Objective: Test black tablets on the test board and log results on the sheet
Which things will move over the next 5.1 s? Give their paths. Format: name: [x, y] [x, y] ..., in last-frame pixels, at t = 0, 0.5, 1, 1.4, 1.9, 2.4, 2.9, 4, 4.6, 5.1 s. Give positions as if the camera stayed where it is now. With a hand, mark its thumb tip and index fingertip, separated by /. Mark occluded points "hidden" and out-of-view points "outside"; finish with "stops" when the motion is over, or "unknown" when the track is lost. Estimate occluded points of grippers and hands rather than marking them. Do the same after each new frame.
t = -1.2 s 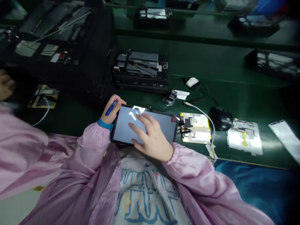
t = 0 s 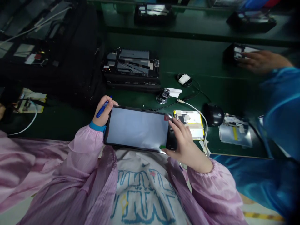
blue pen: [103, 109] [104, 109] [105, 110] [103, 109] [104, 106] [107, 105] [109, 102] [106, 105] stops
white USB cable: [202, 116] [202, 116] [202, 116] [192, 104] [196, 115] [218, 120] [223, 119] [208, 125] [206, 122] [204, 123]
left hand: [112, 101]/[112, 105] [114, 102]/[113, 106] [114, 102]/[113, 106] [115, 101]/[112, 104] [115, 100]/[111, 103] [119, 99]/[112, 101] [121, 98]/[113, 99] [117, 100]/[111, 102] stops
right hand: [163, 146]/[168, 121] [149, 153]/[145, 137] [144, 151]/[137, 145] [185, 111]/[184, 105] [175, 121]/[175, 120] [177, 131]/[176, 130] [179, 130]/[176, 131] [172, 133]/[170, 133] [171, 134]/[170, 135] [174, 132]/[170, 132]

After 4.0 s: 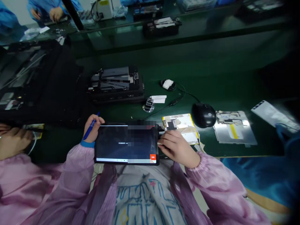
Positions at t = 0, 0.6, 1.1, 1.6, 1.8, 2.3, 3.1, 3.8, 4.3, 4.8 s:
black tablet: [127, 144] [126, 145] [126, 145] [126, 145] [126, 143] [124, 142] [122, 140] [123, 149] [124, 158] [121, 157]
blue pen: [91, 128] [90, 128] [91, 127] [88, 128] [88, 128] [86, 128] [83, 128] [85, 133] [83, 139] [82, 138]
white USB cable: [187, 134] [187, 130] [185, 132] [186, 131] [188, 129] [189, 130] [189, 126] [189, 135] hidden hidden
right hand: [159, 145]/[156, 144] [158, 145]/[157, 146] [159, 144]/[156, 144] [158, 143]/[157, 144] [159, 140]/[158, 141] [163, 145]/[164, 145] [157, 141]/[154, 135] [156, 150]/[153, 147] unknown

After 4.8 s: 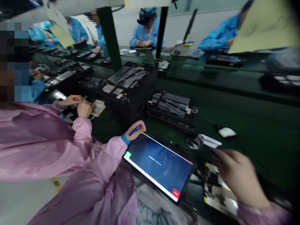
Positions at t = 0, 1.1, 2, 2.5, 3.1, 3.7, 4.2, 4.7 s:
black tablet: [158, 166] hidden [160, 154] [160, 155] [159, 159] stops
blue pen: [135, 130] hidden [144, 124] [141, 124] [140, 126] stops
black cable with plug: hidden [221, 196] [190, 175] [191, 179] [193, 188] [216, 171] [235, 156] [235, 156]

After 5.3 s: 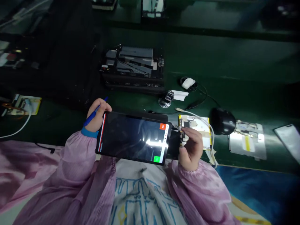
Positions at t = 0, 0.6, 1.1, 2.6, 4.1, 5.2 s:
right hand: [179, 146]/[183, 132] [178, 137]/[178, 132] [177, 131]/[176, 133] [159, 158]/[172, 135] [188, 129]/[187, 121] [187, 133]/[187, 132]

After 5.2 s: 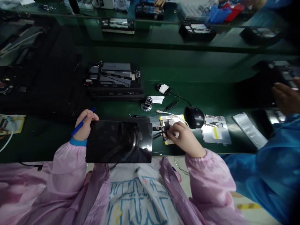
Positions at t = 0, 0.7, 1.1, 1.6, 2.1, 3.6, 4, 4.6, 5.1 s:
black tablet: [119, 141] [119, 142] [119, 142] [124, 154] [118, 137] [121, 138] [120, 135] stops
blue pen: [82, 123] [82, 123] [82, 123] [53, 161] hidden [83, 169] [98, 157] [121, 150] [122, 147]
left hand: [90, 113]/[93, 119] [90, 113]/[93, 119] [91, 114]/[93, 119] [83, 143]/[67, 144] unknown
right hand: [168, 132]/[168, 132] [168, 132]/[165, 132] [168, 132]/[165, 133] [155, 154]/[155, 153] [156, 141]/[146, 138] [129, 146]/[127, 141] [152, 128]/[148, 133] [146, 119]/[147, 119] [138, 148]/[138, 147]

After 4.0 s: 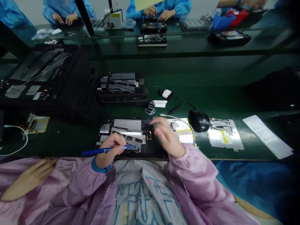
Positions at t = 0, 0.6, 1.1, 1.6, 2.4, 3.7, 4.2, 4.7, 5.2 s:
black tablet: [125, 136] [125, 136] [125, 136] [122, 138] [159, 61] [116, 67] stops
black tablet: [121, 84] [121, 84] [121, 84] [121, 84] [121, 84] [131, 126] [127, 143] stops
blue pen: [106, 150] [126, 148] [126, 144] [82, 141] [91, 120] [74, 146] [91, 152] [89, 147] [87, 145]
left hand: [126, 146]/[125, 148] [140, 147]/[139, 149] [139, 143]/[135, 145] [91, 133]/[89, 135] [98, 116]/[102, 121] [82, 135]/[89, 135] [103, 143]/[100, 144] [101, 138]/[98, 141] [100, 137]/[95, 139]
right hand: [152, 128]/[150, 133] [149, 121]/[150, 121] [140, 145]/[141, 145] [144, 142]/[149, 128] [179, 62]/[195, 54] [156, 115]/[160, 102] [138, 147]/[145, 129] [142, 144]/[140, 142] [141, 145]/[139, 145]

